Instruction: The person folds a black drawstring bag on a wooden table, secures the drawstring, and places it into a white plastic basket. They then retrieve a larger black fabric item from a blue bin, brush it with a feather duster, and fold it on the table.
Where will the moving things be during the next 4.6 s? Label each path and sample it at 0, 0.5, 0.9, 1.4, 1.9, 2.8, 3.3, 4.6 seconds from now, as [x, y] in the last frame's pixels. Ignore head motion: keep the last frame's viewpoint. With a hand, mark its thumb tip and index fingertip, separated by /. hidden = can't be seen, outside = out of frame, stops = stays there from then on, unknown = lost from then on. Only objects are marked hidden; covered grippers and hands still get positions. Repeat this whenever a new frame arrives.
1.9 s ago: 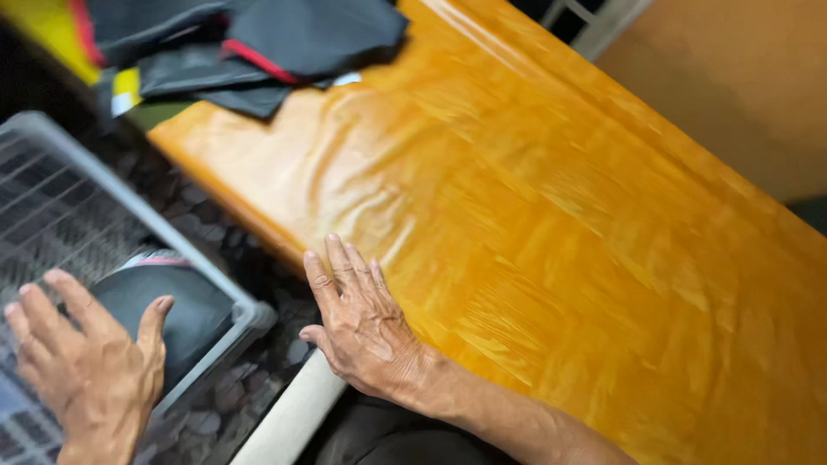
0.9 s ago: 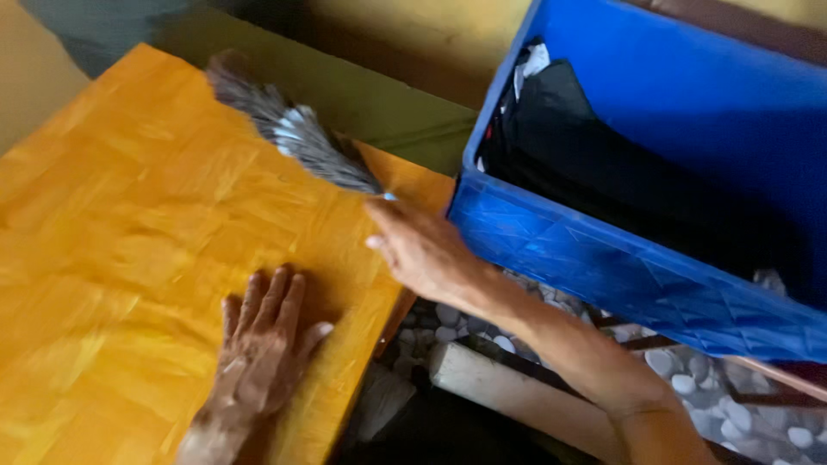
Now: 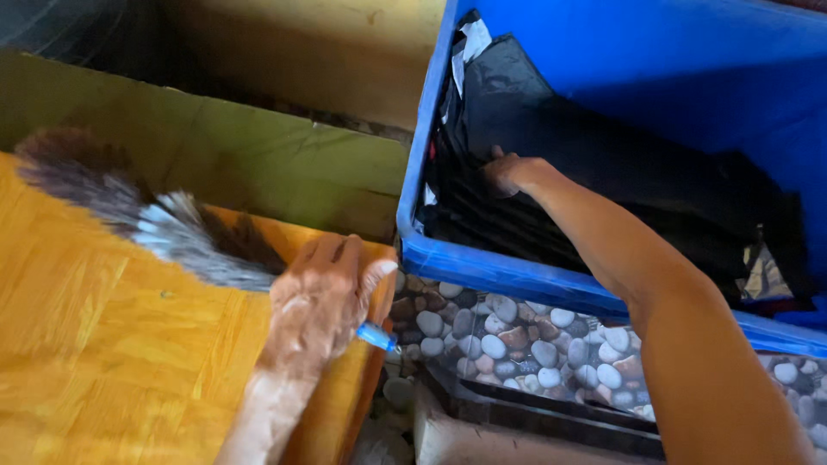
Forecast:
long black fabric item: [607, 161] [624, 155] [621, 158] [621, 157] [621, 157] [640, 143] [609, 162] [592, 140]
left hand: [390, 267]/[355, 248] [386, 262]/[352, 240] [386, 262]/[352, 240] [388, 261]/[352, 240] [384, 259]/[349, 236] [382, 258]/[345, 237] [379, 256]/[343, 235] [361, 239]/[327, 211]
right hand: [489, 183]/[484, 171] [528, 121]/[526, 114] [519, 152]/[519, 143] [506, 169]/[505, 162] [540, 143]/[542, 120] [578, 74]/[559, 74] [506, 184]/[507, 174] [493, 54]/[516, 88]

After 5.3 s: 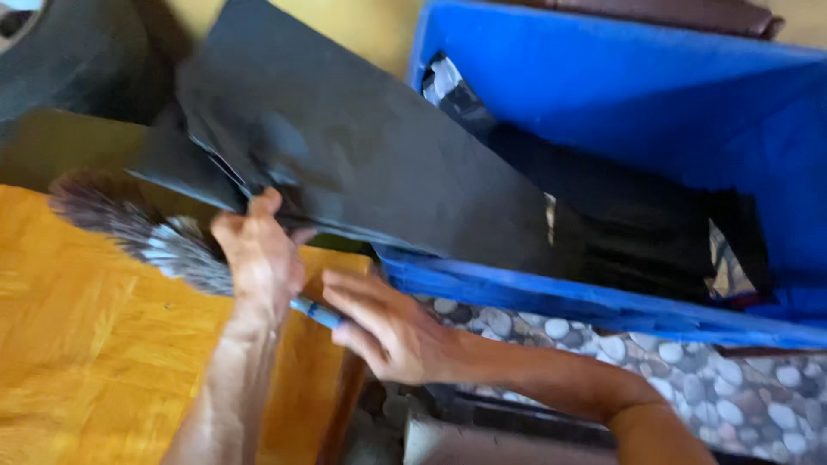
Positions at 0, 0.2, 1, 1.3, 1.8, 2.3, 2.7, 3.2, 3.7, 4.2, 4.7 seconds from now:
feather duster with blue handle: [187, 253] [187, 253] [187, 253] [187, 253] [187, 253] [166, 259] [148, 264] outside [18, 376] outside outside
long black fabric item: [388, 168] [342, 145] outside outside outside outside outside stops
left hand: [268, 195]/[251, 208] [231, 177]/[204, 195] outside outside outside outside unknown
right hand: [337, 332]/[327, 291] [364, 265]/[360, 234] [40, 338]/[18, 326] outside [148, 328]/[137, 335] unknown

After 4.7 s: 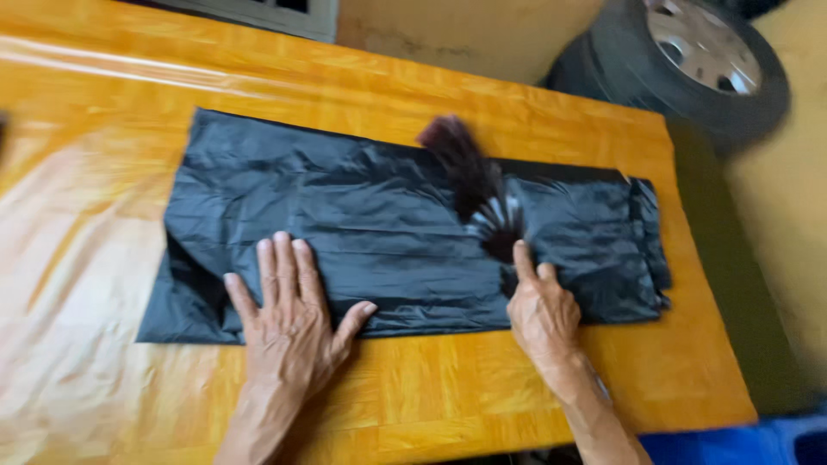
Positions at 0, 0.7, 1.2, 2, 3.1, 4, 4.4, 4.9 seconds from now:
feather duster with blue handle: [499, 226] [334, 281] [553, 274] [634, 321] [534, 290] [552, 274] [777, 317] [381, 318]
long black fabric item: [407, 239] [407, 239] [407, 239] [426, 238] [443, 237] [408, 230] [375, 235] [404, 238]
left hand: [370, 306]/[297, 244] [345, 338]/[227, 249] [360, 315]/[321, 246] [321, 264]/[324, 268] [360, 229]/[333, 238] [365, 174]/[325, 190] [363, 163]/[331, 171] [374, 167]/[348, 172]
right hand: [525, 289]/[518, 246] [406, 329]/[370, 297] [579, 342]/[573, 296] [664, 383]/[669, 355] [567, 329]/[553, 289] [602, 315]/[592, 282] [769, 392]/[775, 366] [451, 347]/[431, 309]

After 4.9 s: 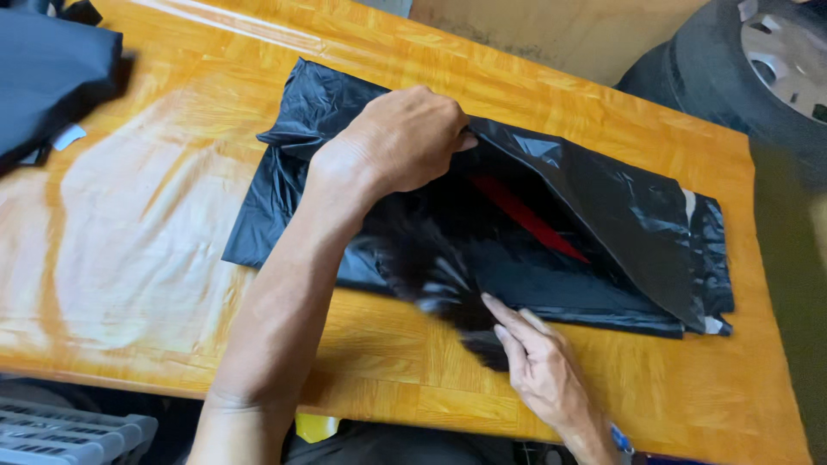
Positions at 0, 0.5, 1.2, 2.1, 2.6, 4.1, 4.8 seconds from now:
feather duster with blue handle: [446, 287] [500, 358] [522, 370] [790, 362] [571, 301] [784, 357] [819, 317]
long black fabric item: [485, 213] [493, 207] [512, 213] [506, 213] [494, 218] [494, 213] [501, 224]
left hand: [471, 140]/[444, 142] [427, 247]/[431, 222] [410, 220]/[430, 215] [444, 154]/[465, 137] [448, 139]/[461, 138] [400, 244]/[418, 226] [422, 250]/[410, 197]
right hand: [508, 326]/[495, 287] [561, 407]/[541, 370] [573, 423]/[556, 389] [756, 407]/[758, 414] [604, 365]/[595, 331] [751, 399]/[774, 395] [473, 214]/[491, 164]

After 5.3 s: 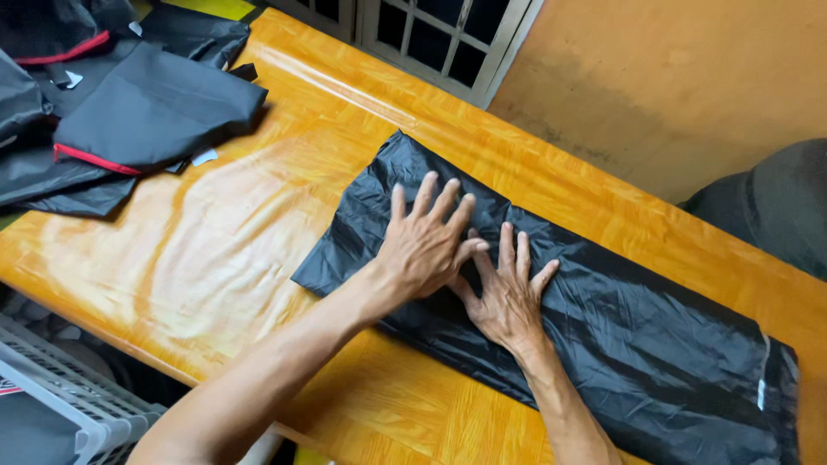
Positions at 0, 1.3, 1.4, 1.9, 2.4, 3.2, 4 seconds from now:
long black fabric item: [543, 316] [547, 311] [540, 310] [536, 302] [533, 301] [529, 297] [535, 308]
left hand: [484, 245]/[465, 198] [408, 157]/[415, 149] [382, 144]/[393, 129] [390, 151]/[399, 146] [384, 145]/[396, 137] [388, 146]/[382, 134] [350, 232]/[314, 197]
right hand: [450, 279]/[472, 236] [433, 198]/[451, 179] [425, 199]/[449, 177] [420, 201]/[447, 178] [401, 210]/[436, 179] [395, 219]/[433, 178] [390, 220]/[435, 181]

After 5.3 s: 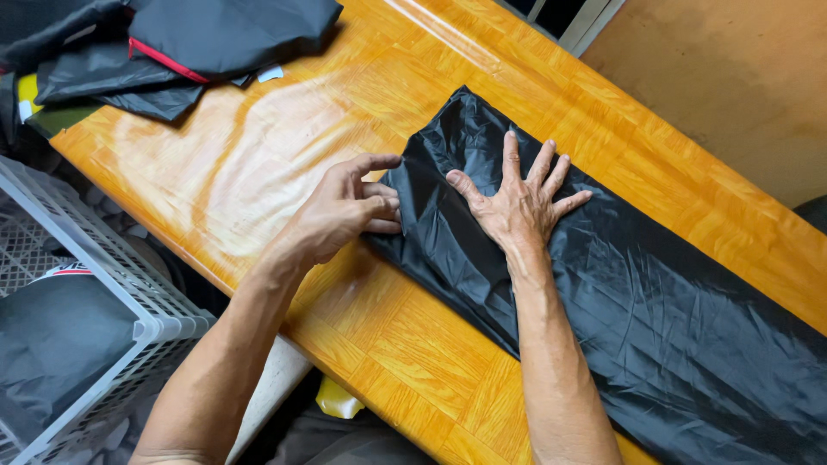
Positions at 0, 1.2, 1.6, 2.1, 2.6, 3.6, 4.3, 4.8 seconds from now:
long black fabric item: [607, 297] [599, 293] [604, 299] [605, 296] [601, 296] [592, 296] [593, 288] [584, 289]
left hand: [400, 204]/[399, 164] [387, 214]/[382, 203] [387, 219]/[392, 197] [392, 188]/[390, 200] [398, 216]/[384, 184] [377, 225]/[369, 226] [364, 239]/[354, 241] [359, 239]/[347, 238]
right hand: [452, 171]/[511, 137] [452, 170]/[510, 136] [452, 171]/[510, 137] [452, 171]/[510, 137] [452, 172]/[510, 137] [444, 176]/[504, 135] [458, 169]/[510, 130] [395, 245]/[424, 188]

